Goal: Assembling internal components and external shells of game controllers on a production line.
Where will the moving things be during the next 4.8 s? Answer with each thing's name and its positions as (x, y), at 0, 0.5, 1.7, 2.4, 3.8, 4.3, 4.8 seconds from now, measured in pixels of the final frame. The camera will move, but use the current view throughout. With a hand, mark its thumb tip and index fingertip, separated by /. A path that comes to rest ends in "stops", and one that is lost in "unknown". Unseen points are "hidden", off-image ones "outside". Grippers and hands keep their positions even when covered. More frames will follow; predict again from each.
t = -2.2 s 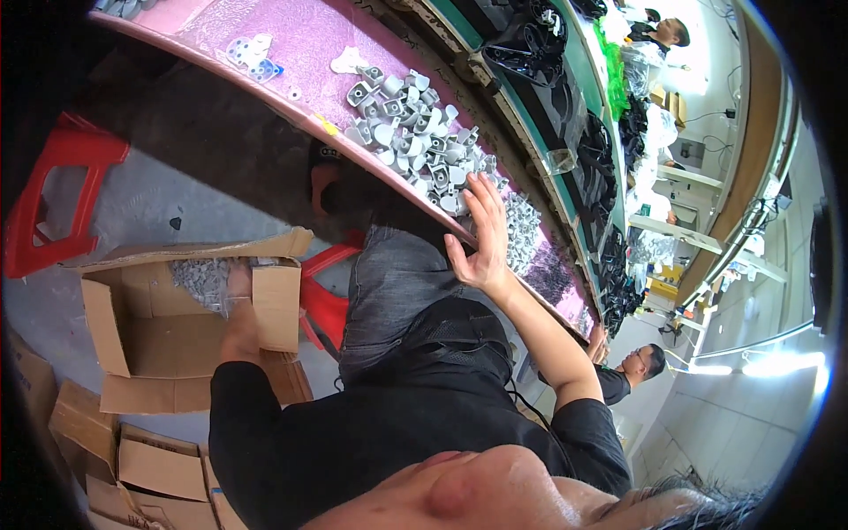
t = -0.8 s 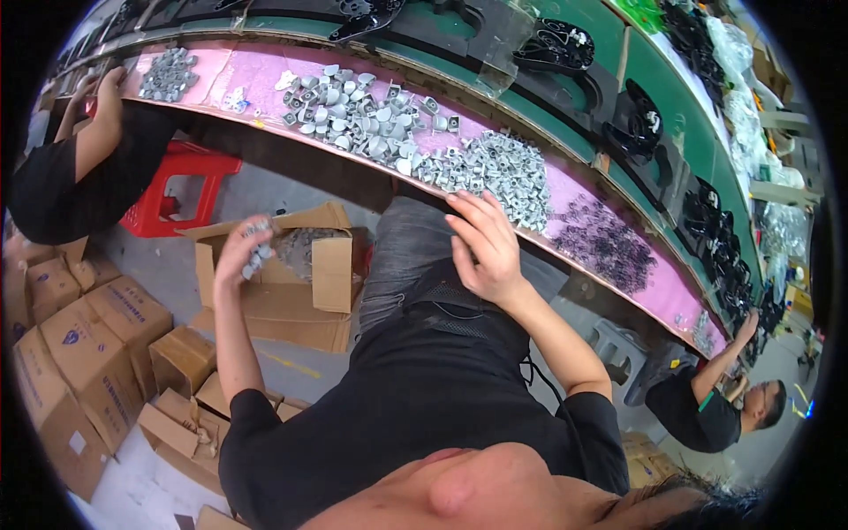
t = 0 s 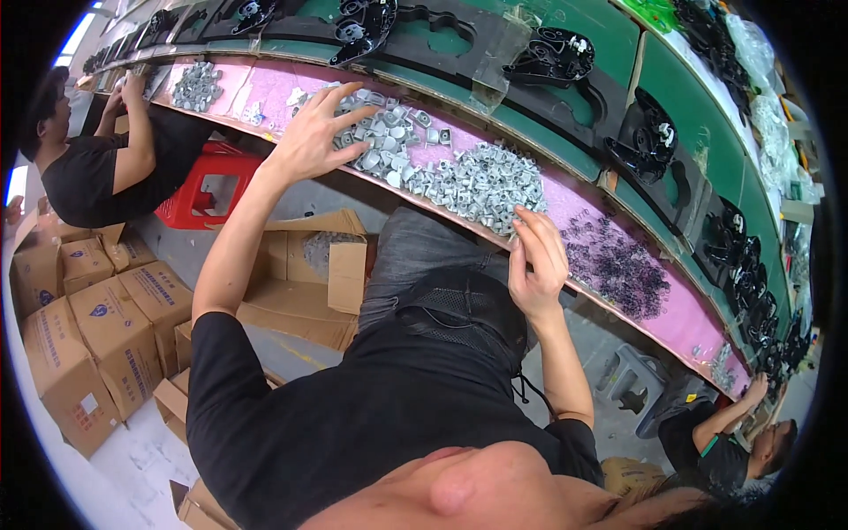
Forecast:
small tangle of black springs: hidden hidden hidden (568, 221) (576, 210) (566, 210) (551, 206)
left hand: (366, 140)/(373, 107) (447, 128)/(418, 113) (458, 164)/(458, 152) (546, 214)/(548, 190) (564, 209)/(562, 208) (561, 212)/(567, 195) (551, 193)/(543, 198)
right hand: (518, 238)/(517, 222) (529, 245)/(529, 232) (579, 221)/(579, 216) (571, 231)/(573, 215) (577, 213)/(574, 203) (560, 215)/(565, 205) (552, 213)/(558, 202)

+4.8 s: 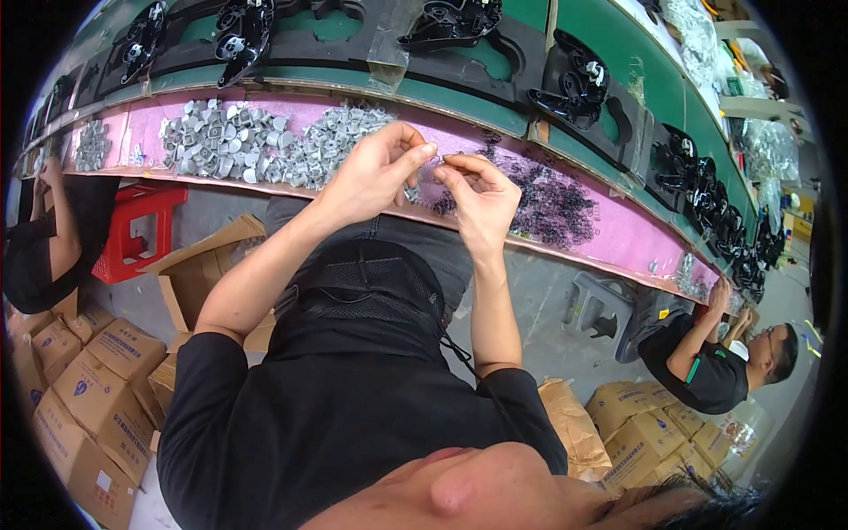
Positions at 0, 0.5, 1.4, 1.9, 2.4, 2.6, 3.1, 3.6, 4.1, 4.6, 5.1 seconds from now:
small tangle of black springs: (436, 162) (435, 158) (429, 164) (421, 167) (421, 169) (419, 172) (424, 171) (417, 175) (411, 187) (419, 187) (409, 184)
left hand: (430, 147)/(426, 155) (425, 155)/(420, 171) (412, 156)/(402, 163) (407, 175)/(407, 160) (409, 180)/(412, 158) (407, 174)/(404, 166) (406, 180)/(415, 157) (411, 176)/(407, 165) (400, 176)/(393, 205) (398, 184)/(388, 203) (394, 189)/(403, 168)
right hand: (439, 169)/(444, 155) (442, 168)/(447, 149) (440, 177)/(440, 162) (431, 175)/(431, 166) (431, 180)/(428, 170) (434, 181)/(432, 169) (431, 183)/(431, 168) (426, 185)/(426, 173) (425, 196)/(423, 182) (433, 195)/(430, 180) (418, 190)/(418, 179)

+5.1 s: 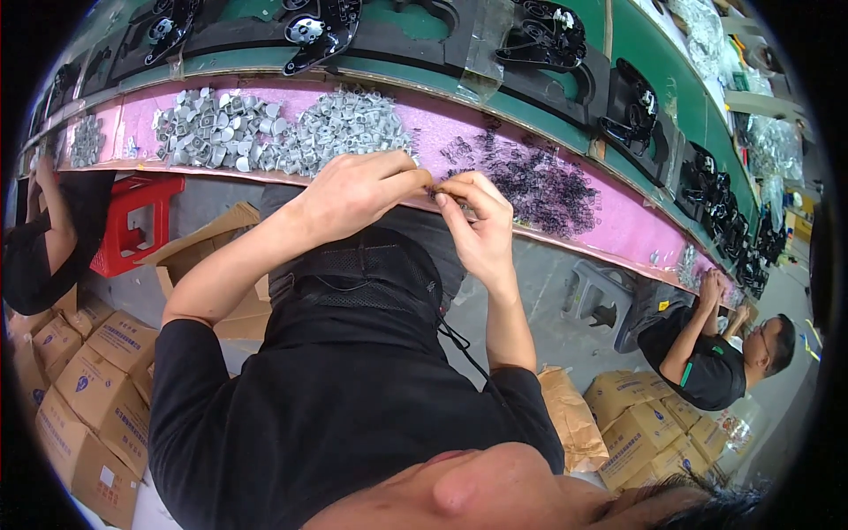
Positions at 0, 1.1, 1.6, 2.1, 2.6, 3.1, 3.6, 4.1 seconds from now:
small tangle of black springs: (432, 189) (474, 188) (452, 170) (390, 116) (381, 127) hidden hidden hidden
small gray plastic bracket: hidden hidden (379, 101) (364, 121) (372, 147) (313, 163) (213, 181) (209, 168)
left hand: (416, 195)/(427, 172) (384, 120)/(381, 110) (369, 103)/(366, 93) (354, 118)/(366, 113) (359, 158)/(359, 139) (307, 177)/(310, 154) (217, 188)/(214, 168) (212, 175)/(210, 157)
right hand: (441, 196)/(441, 184) (477, 190)/(486, 162) (457, 164)/(458, 142) (405, 118)/(402, 97) (386, 122)/(385, 106) (331, 123)/(316, 121) (278, 108)/(259, 99) (269, 119)/(263, 105)

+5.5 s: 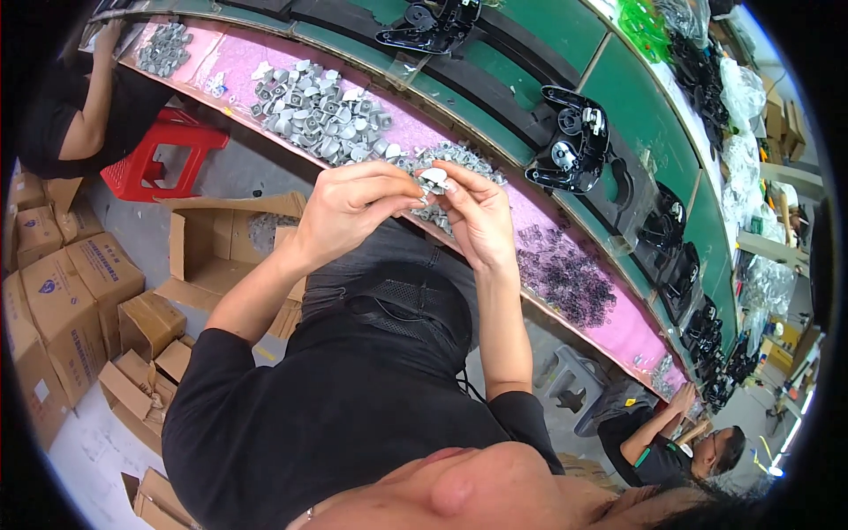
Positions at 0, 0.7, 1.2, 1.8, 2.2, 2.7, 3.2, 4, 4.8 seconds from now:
small gray plastic bracket: (425, 193) (454, 193) (373, 142) (393, 133) (449, 140) (600, 149) (546, 153) (515, 173) hidden
gray plastic trigger cap: (433, 178) (440, 190) (360, 141) (385, 132) (438, 137) (585, 138) (536, 149) hidden hidden
black game controller shell: hidden hidden hidden hidden (713, 75) (626, 171) (572, 199) (548, 214) (502, 85)
left hand: (408, 201)/(415, 187) (434, 206)/(455, 169) (367, 158)/(373, 123) (384, 149)/(389, 118) (437, 156)/(446, 121) (570, 156)/(589, 126) (522, 157)/(534, 134) (488, 180)/(493, 166) (426, 86)/(412, 52)
right hand: (442, 184)/(430, 161) (460, 187)/(460, 151) (630, 28)/(625, 45) (701, 60)/(688, 65) (727, 80)/(721, 94) (640, 149)/(643, 132) (578, 191)/(593, 170) (561, 194)/(560, 176) (579, 211)/(579, 187)

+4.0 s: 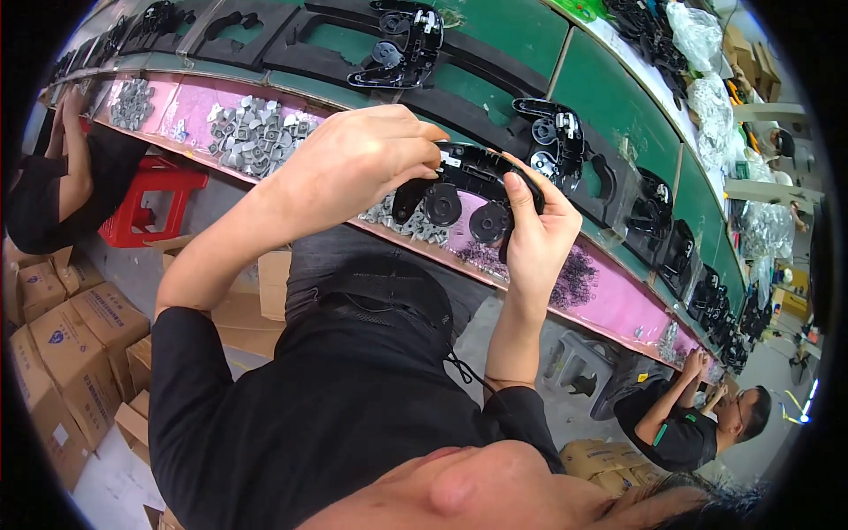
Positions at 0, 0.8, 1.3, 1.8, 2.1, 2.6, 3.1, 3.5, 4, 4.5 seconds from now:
black game controller shell: (466, 185) (404, 69) (334, 45) stops
small black spring: hidden hidden hidden hidden hidden (476, 217) (423, 184) (394, 177) hidden hidden
small gray plastic bracket: hidden hidden hidden hidden hidden hidden (362, 167) (388, 190) (374, 186) (290, 175)
left hand: (421, 172)/(422, 157) (346, 94)/(336, 65) (282, 67)/(277, 53) (327, 166)/(335, 153) (327, 161)/(336, 148) (354, 160)/(356, 149) (360, 172)/(366, 159) (375, 198)/(379, 184) (361, 196)/(369, 169) (291, 183)/(293, 166)
right hand: (507, 173)/(505, 155) (534, 188)/(532, 163) (471, 214)/(477, 216) (461, 224)/(469, 220) (460, 222)/(468, 220) (473, 219)/(481, 211) (426, 184)/(425, 163) (398, 174)/(396, 158) (382, 177)/(375, 163) (337, 162)/(328, 145)

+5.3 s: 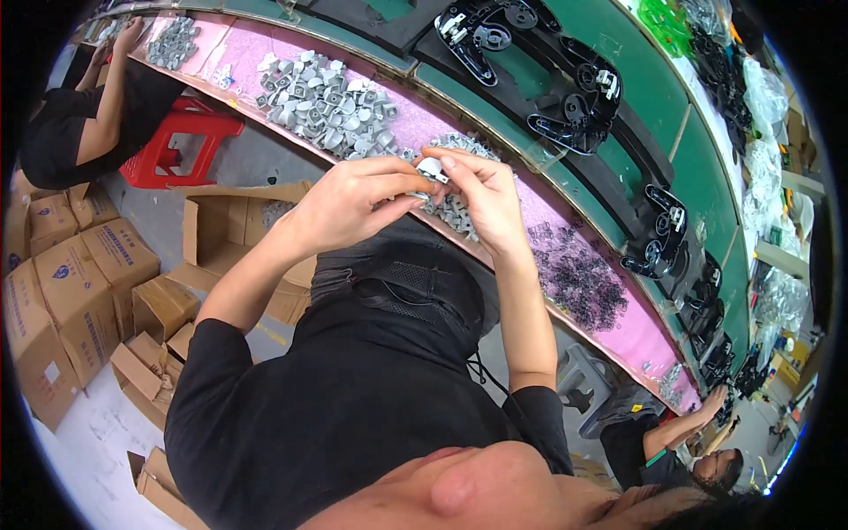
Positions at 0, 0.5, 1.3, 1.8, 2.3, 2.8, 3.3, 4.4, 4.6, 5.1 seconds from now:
small gray plastic bracket: (420, 196) (436, 190) (456, 191) (424, 148) (420, 138) (429, 119) (438, 47) (467, 149) (458, 157) (451, 164)
gray plastic trigger cap: (432, 168) (441, 174) (443, 185) (414, 149) (409, 138) (417, 120) (428, 55) (456, 145) (445, 148) (441, 160)
black game controller shell: hidden hidden hidden hidden (695, 48) (675, 76) (459, 154) (471, 184) (461, 191) (456, 196)
left hand: (411, 204)/(426, 190) (420, 195)/(427, 184) (438, 199)/(462, 163) (412, 166)/(424, 132) (405, 155)/(412, 122) (415, 132)/(426, 96) (434, 70)/(425, 39) (441, 159)/(452, 134) (433, 157)/(455, 118) (420, 173)/(427, 153)
right hand: (436, 165)/(423, 150) (455, 175)/(441, 156) (471, 176)/(469, 139) (695, 69)/(682, 76) (692, 47)/(683, 49) (694, 31)/(679, 43) (490, 70)/(449, 85) (490, 153)/(482, 136) (483, 163)/(471, 146) (475, 157)/(456, 148)

